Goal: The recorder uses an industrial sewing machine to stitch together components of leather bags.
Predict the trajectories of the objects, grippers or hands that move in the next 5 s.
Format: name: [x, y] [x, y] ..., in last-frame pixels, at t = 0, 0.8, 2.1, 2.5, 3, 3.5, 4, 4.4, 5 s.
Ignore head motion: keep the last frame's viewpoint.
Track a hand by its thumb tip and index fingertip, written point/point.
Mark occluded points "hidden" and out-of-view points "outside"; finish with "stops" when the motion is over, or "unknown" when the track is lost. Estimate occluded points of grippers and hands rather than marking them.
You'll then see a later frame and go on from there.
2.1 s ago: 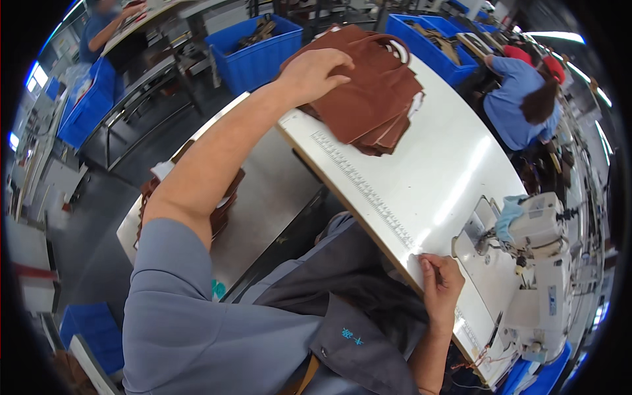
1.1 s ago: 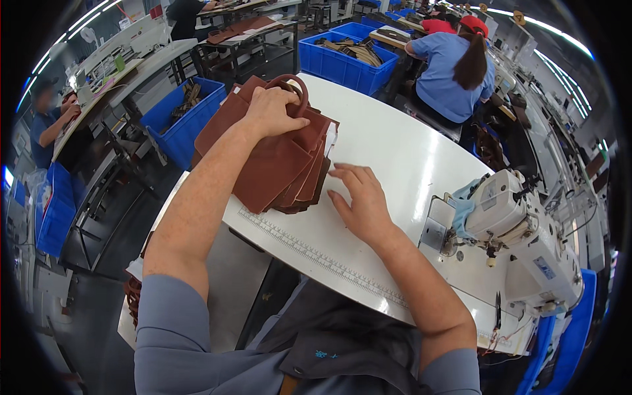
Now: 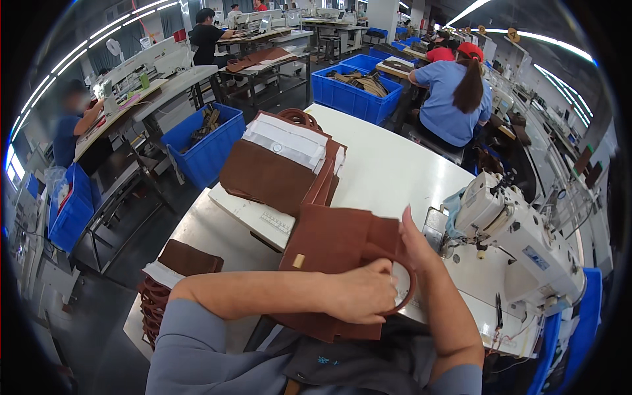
brown leather bag panel with handle and white lining: [336, 262] [383, 312] [411, 323] [405, 323] [408, 327] [408, 326] [407, 322] [404, 319] [401, 306]
left hand: [380, 325]/[377, 310] [409, 271]/[404, 259] [416, 303]/[417, 295] [406, 306]/[402, 301] [414, 309]/[411, 303] [415, 308]/[409, 304] [418, 304]/[417, 295] [417, 300]/[417, 292] [432, 260]/[431, 255]
right hand: [393, 211]/[371, 220] [423, 274]/[432, 269] [420, 312]/[442, 303] [418, 318]/[442, 305] [420, 325]/[445, 312] [426, 321]/[449, 308] [433, 312]/[438, 310] [436, 304]/[440, 302] [444, 269]/[446, 269]

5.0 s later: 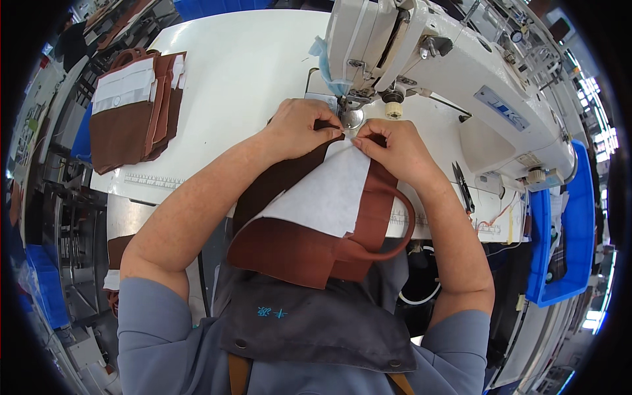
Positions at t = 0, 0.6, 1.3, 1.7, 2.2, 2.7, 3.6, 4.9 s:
brown leather bag panel with handle and white lining: [316, 209] [324, 196] [322, 195] [319, 190] [306, 177] [271, 116] [278, 113] [279, 107]
left hand: [336, 135]/[335, 130] [330, 116]/[333, 116] [331, 115]/[335, 114] [334, 109]/[336, 108] [337, 131]/[339, 124] [322, 141]/[332, 110] [315, 148]/[332, 125] [330, 136]/[331, 131]
right hand: [357, 144]/[362, 142] [366, 132]/[364, 128] [371, 134]/[361, 126] [369, 127]/[358, 122] [366, 132]/[357, 123] [346, 156]/[349, 126] [347, 152]/[351, 126] [355, 144]/[353, 136]

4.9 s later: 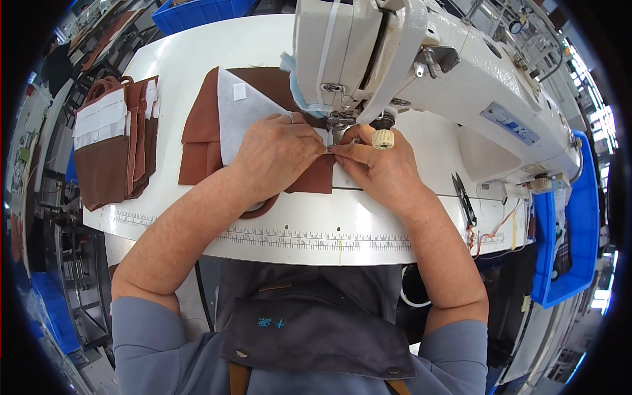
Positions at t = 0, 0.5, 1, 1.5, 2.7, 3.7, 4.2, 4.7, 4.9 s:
brown leather bag panel with handle and white lining: [255, 130] [256, 118] [256, 117] [253, 118] [229, 205] [270, 239] [256, 242] [274, 287] [277, 291]
left hand: [314, 156]/[315, 151] [319, 134]/[311, 137] [320, 136]/[317, 136] [317, 140]/[318, 136] [144, 150]/[150, 158] [271, 244]/[244, 248] [202, 265]/[189, 266] [265, 245]/[254, 242] [268, 250]/[259, 252]
right hand: [342, 163]/[339, 155] [345, 155]/[347, 139] [392, 108]/[377, 122] [389, 107]/[372, 129] [332, 213]/[291, 202] [322, 190]/[294, 189] [291, 204]/[293, 197] [295, 244]/[296, 230] [295, 254]/[295, 236]

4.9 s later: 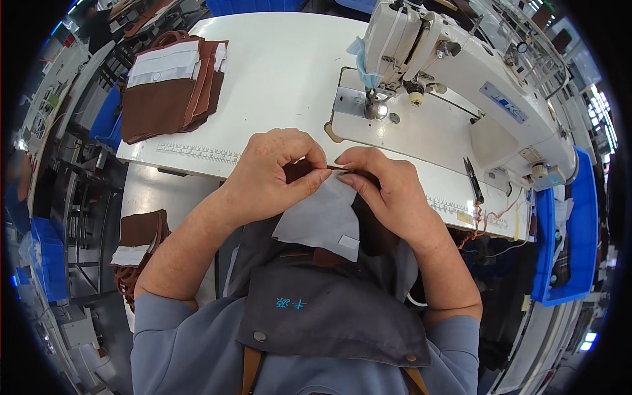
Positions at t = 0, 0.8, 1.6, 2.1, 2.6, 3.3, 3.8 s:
brown leather bag panel with handle and white lining: [321, 212] [328, 212] [337, 214] [280, 211] [258, 214] [276, 206] [270, 204]
left hand: [321, 173]/[314, 172] [326, 177]/[322, 173] [332, 179]/[327, 174] [247, 172]/[254, 166] [234, 171]/[232, 164] [252, 170]/[252, 163] [250, 164]/[247, 161]
right hand: [343, 180]/[346, 162] [359, 183]/[366, 177] [366, 183]/[369, 174] [281, 168]/[283, 161] [246, 166]/[247, 162] [283, 164]/[282, 157] [289, 170]/[287, 160]

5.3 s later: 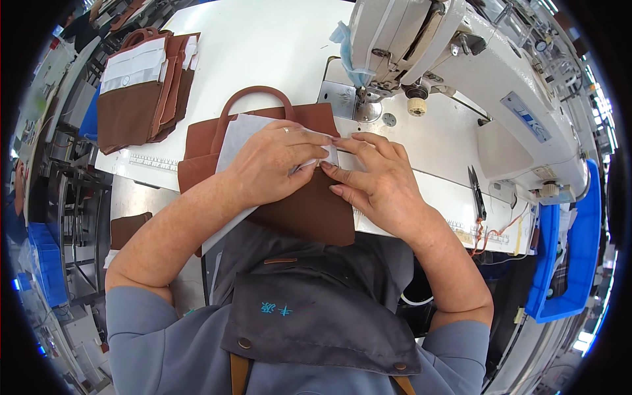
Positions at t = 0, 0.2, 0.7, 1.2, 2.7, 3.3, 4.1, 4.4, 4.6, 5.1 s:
brown leather bag panel with handle and white lining: [272, 178] [274, 175] [294, 138] [293, 131] [296, 131] [295, 115] [309, 75] [309, 70] [314, 67] [305, 57]
left hand: [311, 170]/[325, 154] [310, 158]/[326, 145] [340, 116]/[353, 104] [341, 112]/[351, 99] [342, 110]/[351, 99] [341, 133]/[353, 115] [351, 125]/[346, 92] [347, 124]/[349, 97] [345, 117]/[344, 95] [347, 110]/[343, 74]
right hand: [337, 192]/[331, 171] [338, 191]/[331, 169] [359, 149]/[355, 129] [357, 142]/[354, 121] [357, 143]/[357, 123] [362, 139]/[368, 117] [373, 135]/[373, 117] stops

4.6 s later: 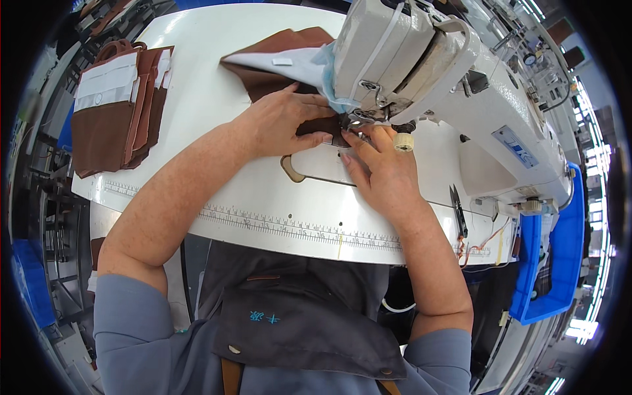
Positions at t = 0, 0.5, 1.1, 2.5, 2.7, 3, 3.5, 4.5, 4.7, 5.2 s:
brown leather bag panel with handle and white lining: [291, 84] [282, 73] [237, 208] [103, 260] [92, 268] stops
brown leather bag panel with handle and white lining: [104, 111] [104, 111] [104, 111] [104, 111] [104, 111] [112, 118] [99, 122] [337, 322] [278, 214] [302, 227]
left hand: [323, 139]/[322, 114] [325, 131]/[321, 92] [204, 114]/[191, 103] [93, 277]/[93, 283] [77, 244]/[69, 244] [115, 98]/[109, 87] [106, 47]/[107, 56] [220, 266]/[219, 256] [327, 168]/[311, 161] [388, 257]/[388, 253]
right hand: [349, 161]/[349, 139] [350, 158]/[351, 138] [352, 154]/[350, 134] [381, 141]/[377, 126] [377, 146]/[371, 128] [376, 150]/[370, 132] [359, 148]/[351, 129] [376, 144]/[363, 137] [388, 147]/[354, 142] [334, 192]/[322, 162]

